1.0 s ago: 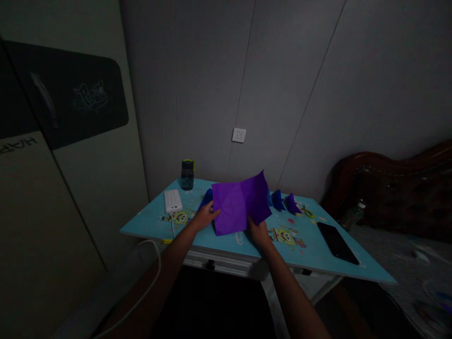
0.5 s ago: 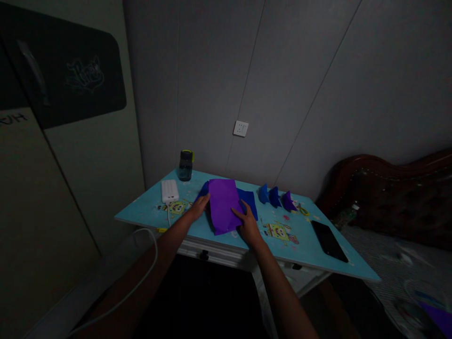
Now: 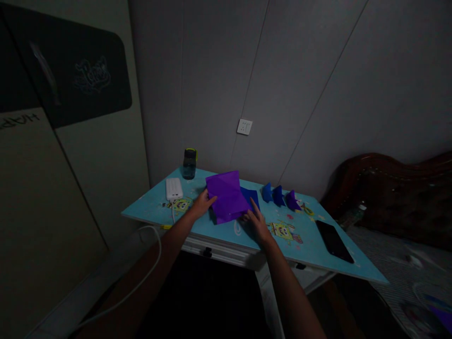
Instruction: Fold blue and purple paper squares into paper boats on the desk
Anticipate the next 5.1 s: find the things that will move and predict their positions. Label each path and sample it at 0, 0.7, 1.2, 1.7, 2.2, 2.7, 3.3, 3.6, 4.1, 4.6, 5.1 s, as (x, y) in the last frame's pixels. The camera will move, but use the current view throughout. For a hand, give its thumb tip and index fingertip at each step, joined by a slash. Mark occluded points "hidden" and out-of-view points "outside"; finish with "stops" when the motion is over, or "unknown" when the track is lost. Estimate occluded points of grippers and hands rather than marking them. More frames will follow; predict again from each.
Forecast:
purple paper sheet: (227, 197) (228, 205) (234, 201) (233, 207) (230, 210) (234, 215) (232, 218) stops
left hand: (219, 198)/(218, 190) (218, 196)/(217, 190) (221, 200)/(223, 201) (217, 194)/(221, 192) (222, 203)/(224, 196) (220, 215)/(234, 208) (227, 220)/(233, 213) (226, 223)/(235, 217) (224, 237)/(232, 221) (221, 222)/(226, 222) (218, 225)/(226, 226)

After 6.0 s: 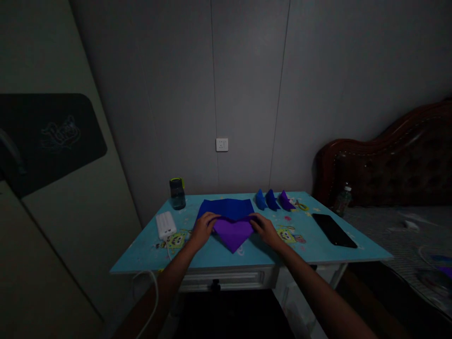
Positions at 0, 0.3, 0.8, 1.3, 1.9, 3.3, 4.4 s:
purple paper sheet: (232, 233) (233, 238) (236, 239) (235, 231) (234, 226) (231, 221) (234, 216)
left hand: (216, 220)/(223, 218) (218, 236)/(227, 231) (230, 253)/(232, 236) (222, 232)/(226, 228) (218, 228)/(216, 222) (212, 222)/(212, 222) (216, 222)/(214, 225)
right hand: (251, 223)/(246, 219) (251, 234)/(244, 233) (254, 234)/(244, 233) (249, 230)/(243, 227) (251, 225)/(251, 229) (253, 228)/(246, 224) (253, 222)/(250, 222)

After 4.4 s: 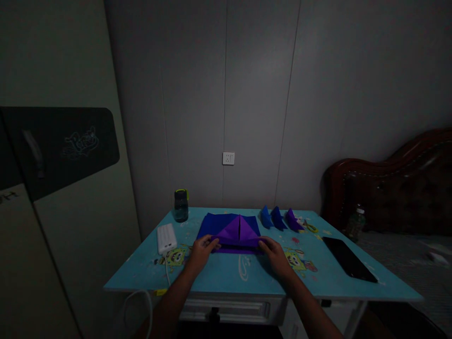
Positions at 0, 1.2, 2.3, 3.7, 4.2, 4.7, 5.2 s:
purple paper sheet: (239, 234) (239, 234) (238, 236) (230, 229) (236, 232) (245, 250) (235, 236)
left hand: (219, 239)/(218, 243) (220, 243)/(221, 231) (218, 241)/(221, 234) unknown
right hand: (259, 242)/(256, 242) (259, 241)/(255, 234) (259, 241)/(257, 233) (234, 252)/(229, 239) (247, 244)/(243, 238) (253, 238)/(250, 242) (251, 241)/(250, 226)

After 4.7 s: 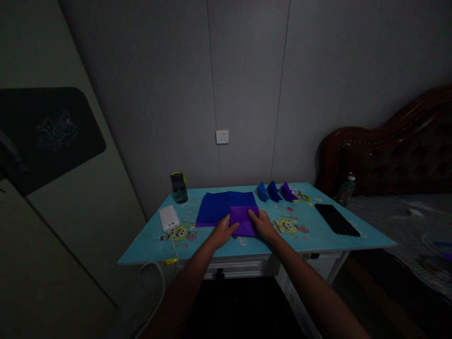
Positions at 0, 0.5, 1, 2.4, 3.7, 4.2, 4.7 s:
purple paper sheet: (243, 221) (233, 210) (234, 212) (234, 209) (237, 218) (237, 217) (237, 215)
left hand: (241, 224)/(240, 217) (231, 213)/(222, 202) (224, 211)/(232, 208) (230, 220)/(232, 207) (229, 219)/(233, 214) (226, 216)/(228, 213) (225, 215)/(225, 211)
right hand: (250, 210)/(247, 214) (248, 213)/(247, 200) (243, 220)/(241, 208) (245, 219)/(242, 208) (249, 213)/(246, 216) (249, 214)/(247, 217) (249, 212)/(247, 207)

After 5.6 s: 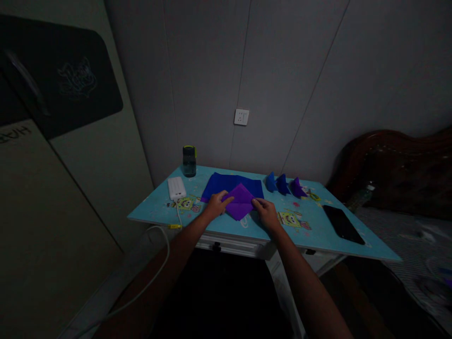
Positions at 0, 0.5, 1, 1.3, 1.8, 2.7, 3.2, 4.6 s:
left hand: (233, 198)/(231, 199) (232, 202)/(237, 198) (232, 199)/(234, 188) (234, 200)/(235, 196) (234, 198)/(234, 194) (235, 202)/(236, 199) stops
right hand: (253, 200)/(250, 204) (261, 196)/(255, 197) (257, 198)/(254, 196) (257, 199)/(256, 196) (254, 201)/(252, 198) (257, 201)/(255, 202) (259, 197)/(254, 197) (248, 207)/(245, 200)

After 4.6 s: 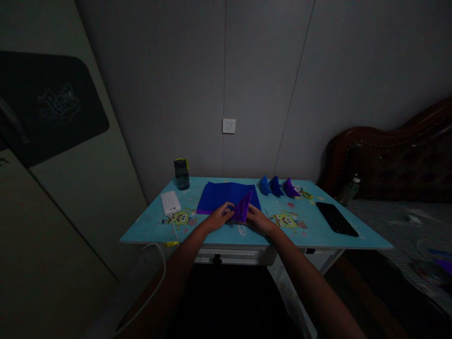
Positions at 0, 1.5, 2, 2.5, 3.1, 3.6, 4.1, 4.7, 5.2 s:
left hand: (235, 212)/(235, 209) (237, 222)/(234, 210) (237, 224)/(238, 201) (236, 221)/(237, 200) (237, 218)/(238, 201) (233, 213)/(237, 201) (236, 218)/(234, 198) (235, 215)/(235, 203) (234, 215)/(233, 213)
right hand: (243, 214)/(240, 207) (244, 210)/(239, 215) (243, 211)/(240, 216) (241, 212)/(240, 217) (241, 215)/(239, 216) (243, 211)/(241, 216) (242, 213)/(240, 199) (242, 211)/(240, 204) (242, 211)/(239, 216)

